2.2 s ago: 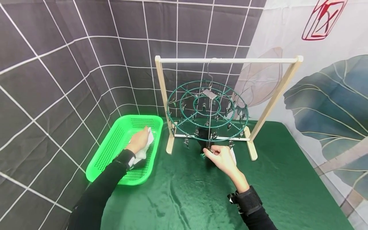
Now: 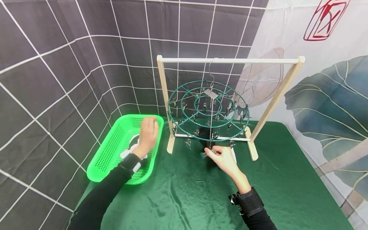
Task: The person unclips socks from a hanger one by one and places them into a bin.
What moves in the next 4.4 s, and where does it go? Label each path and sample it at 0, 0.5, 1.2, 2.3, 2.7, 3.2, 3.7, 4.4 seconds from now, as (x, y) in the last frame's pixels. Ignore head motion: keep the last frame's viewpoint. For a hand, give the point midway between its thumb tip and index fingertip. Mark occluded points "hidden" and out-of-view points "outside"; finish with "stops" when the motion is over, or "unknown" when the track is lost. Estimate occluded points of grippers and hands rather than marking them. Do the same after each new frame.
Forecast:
black sock: (205, 137) (205, 137) (205, 137) (205, 137) (199, 143) (196, 146) (179, 145) (139, 142)
left hand: (158, 121) (189, 129) (196, 135) (188, 143) (199, 140) (196, 141) (179, 135) (138, 136)
right hand: (214, 155) (213, 154) (213, 134) (210, 127) (212, 129) stops

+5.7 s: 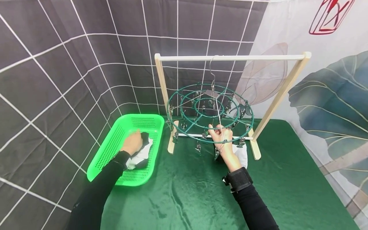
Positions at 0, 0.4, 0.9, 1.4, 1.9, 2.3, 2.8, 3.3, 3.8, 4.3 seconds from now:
black sock: (143, 141) (128, 150) stops
white sock: (241, 155) (241, 155) (241, 155) (241, 155) (219, 170) (211, 177) (205, 175) (202, 174) (198, 179) (193, 176)
left hand: (142, 134) (170, 119) (200, 138) (190, 133) (186, 129) (181, 122) (183, 143) (197, 153) (201, 159) (198, 155)
right hand: (215, 131) (215, 131) (213, 132) (240, 151) (228, 152) (223, 157) (221, 155) stops

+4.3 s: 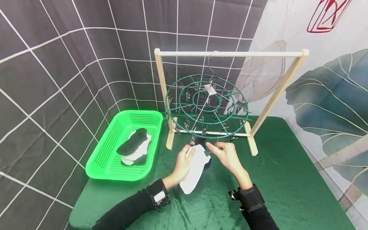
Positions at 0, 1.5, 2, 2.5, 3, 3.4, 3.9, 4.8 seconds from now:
white sock: (194, 169) (143, 142) (146, 140) (147, 139) (141, 143) stops
left hand: (197, 151) (138, 126) (139, 128) (140, 129) (146, 118) (171, 117) (193, 133) (196, 133)
right hand: (218, 150) (219, 151) (219, 150) (219, 151) (218, 151) (219, 151) (219, 153) (213, 138)

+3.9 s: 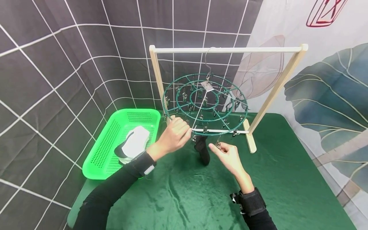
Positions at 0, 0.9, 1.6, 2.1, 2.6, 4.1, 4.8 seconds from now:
black sock: (202, 150) (202, 150) (202, 150) (198, 163) (192, 166) (137, 139) (140, 141)
left hand: (191, 131) (193, 132) (185, 142) (200, 147) (200, 146) (144, 122) (143, 130)
right hand: (217, 152) (211, 136) (211, 136) (211, 136) (215, 137) (220, 139) (219, 139)

